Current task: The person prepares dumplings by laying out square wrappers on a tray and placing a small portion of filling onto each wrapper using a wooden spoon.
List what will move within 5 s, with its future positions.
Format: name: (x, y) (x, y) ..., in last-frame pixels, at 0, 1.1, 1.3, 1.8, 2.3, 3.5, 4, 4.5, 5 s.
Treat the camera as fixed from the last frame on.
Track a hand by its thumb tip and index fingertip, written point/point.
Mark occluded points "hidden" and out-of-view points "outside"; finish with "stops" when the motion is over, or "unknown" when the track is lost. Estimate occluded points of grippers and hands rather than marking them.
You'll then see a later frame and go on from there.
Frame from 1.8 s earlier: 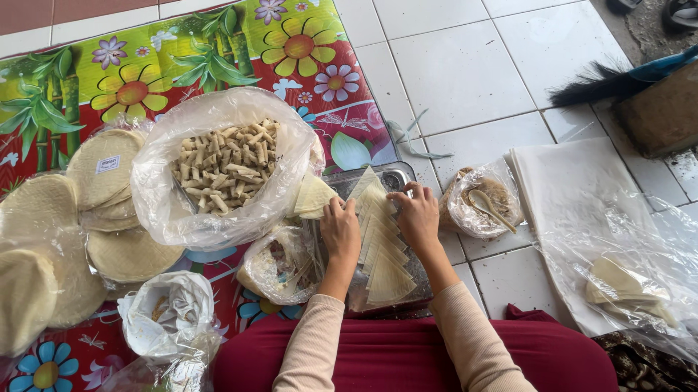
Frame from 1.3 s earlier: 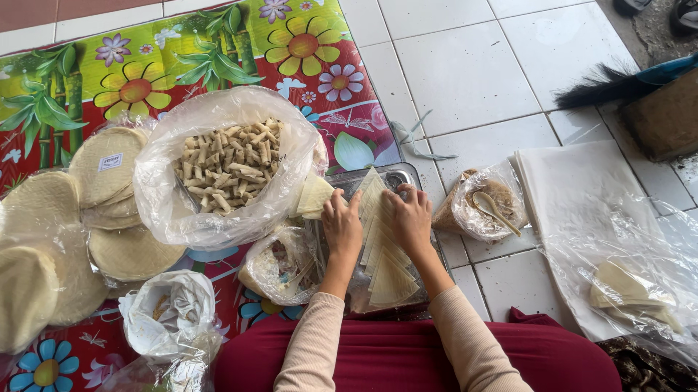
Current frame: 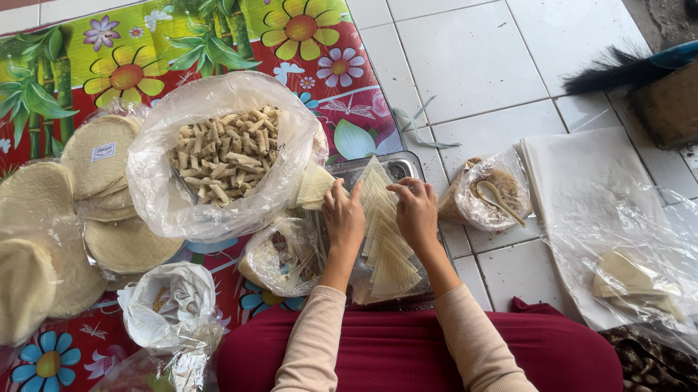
left hand: (354, 202)/(357, 183) (387, 277)/(383, 262) (370, 268)/(367, 258) (256, 256)/(245, 259) (259, 244)/(258, 243) (259, 259)/(250, 249) (261, 262)/(254, 246) stops
right hand: (402, 197)/(389, 188) (423, 289)/(422, 273) (424, 290)/(422, 272) (333, 272)/(313, 260) (299, 254)/(279, 242) (293, 251)/(280, 241) (291, 260)/(280, 251) (304, 257)/(286, 246) (302, 255)/(291, 253)

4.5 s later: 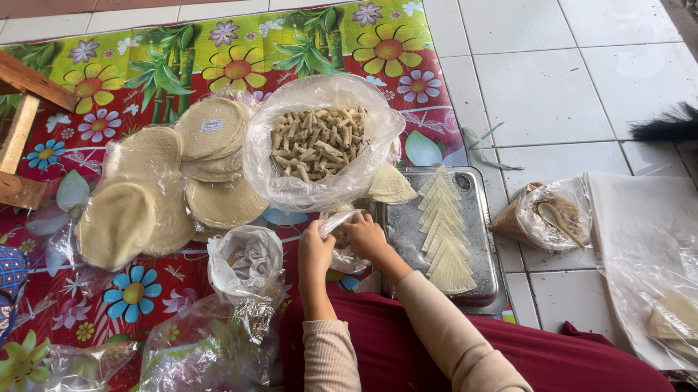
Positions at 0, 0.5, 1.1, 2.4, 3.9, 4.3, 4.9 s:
left hand: (329, 236)/(323, 221) (329, 236)/(321, 222) (335, 230)/(320, 217) (444, 279)/(430, 234) stops
right hand: (358, 241)/(342, 229) (357, 237)/(348, 234) (463, 265)/(441, 250) (484, 261)/(447, 254) (498, 245)/(458, 224) (474, 218)/(443, 201) (477, 210)/(439, 200)

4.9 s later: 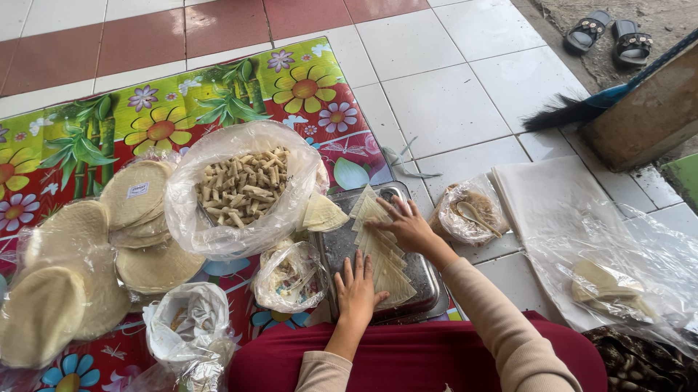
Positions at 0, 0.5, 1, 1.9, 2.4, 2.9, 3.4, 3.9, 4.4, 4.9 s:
right hand: (401, 226)/(366, 223) (402, 227)/(369, 220) (389, 243)/(368, 219) (399, 208)/(366, 202) (396, 215)/(370, 201) (395, 216)/(366, 200) (391, 217)/(362, 205) (391, 210)/(363, 202) (388, 207)/(365, 195) (386, 207)/(368, 188)

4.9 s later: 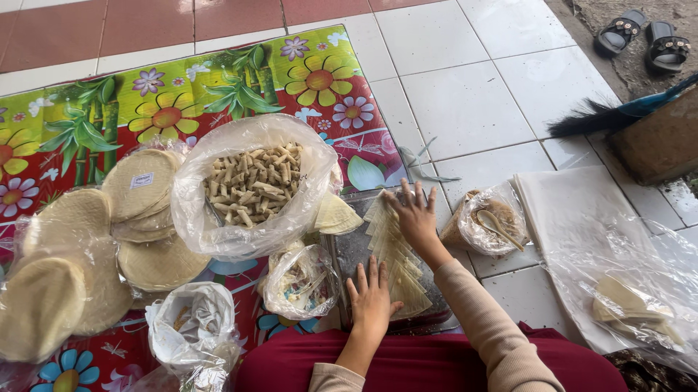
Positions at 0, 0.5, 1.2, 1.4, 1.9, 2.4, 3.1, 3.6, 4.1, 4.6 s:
right hand: (403, 210)/(385, 189) (416, 200)/(402, 182) (407, 184)/(396, 186) (412, 184)/(398, 184) (407, 186)/(401, 182) (421, 219)/(397, 221) (413, 256)/(387, 239) (412, 251)/(380, 237) (425, 252)/(387, 243) (424, 208)/(389, 197)

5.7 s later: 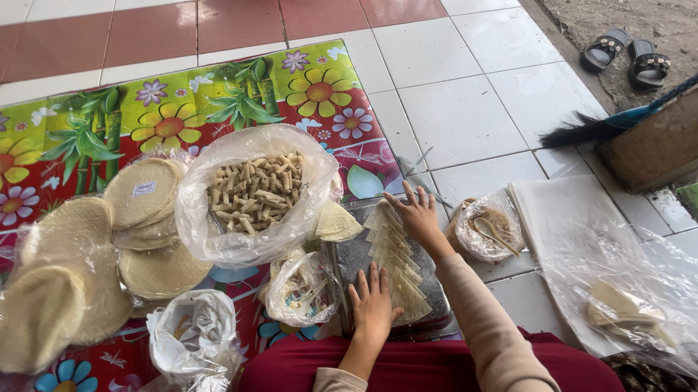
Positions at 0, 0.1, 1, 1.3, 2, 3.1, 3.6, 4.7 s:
right hand: (413, 212)/(383, 194) (409, 226)/(381, 209) (417, 217)/(390, 201) (424, 264)/(388, 259) (408, 267)/(380, 255) (426, 283)/(395, 262) (425, 292)/(396, 269) (409, 266)/(382, 249)

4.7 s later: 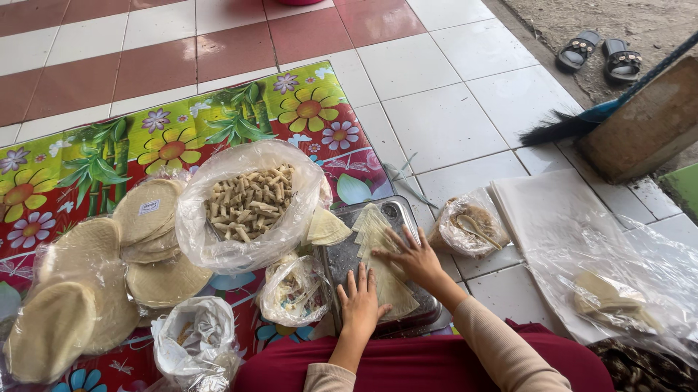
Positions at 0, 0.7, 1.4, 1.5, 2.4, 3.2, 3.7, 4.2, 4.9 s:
small wooden spoon: (474, 230) (474, 230) (474, 230) (474, 230) (470, 232) (456, 222) (475, 226) (421, 275) (398, 296)
left hand: (391, 308)/(369, 268) (390, 306)/(367, 266) (390, 304)/(370, 267) (390, 303)/(371, 267) (370, 302)/(364, 300) (375, 308)/(367, 303) (372, 308)/(366, 301) (371, 301)/(365, 304) (372, 300)/(364, 301)
right hand: (397, 266)/(370, 251) (393, 208)/(373, 187) (427, 292)/(413, 258) (421, 287)/(415, 254) (489, 247)/(493, 238) (469, 225)/(463, 226) (498, 234)/(490, 229) (445, 275)/(438, 272) (417, 302)/(409, 292)

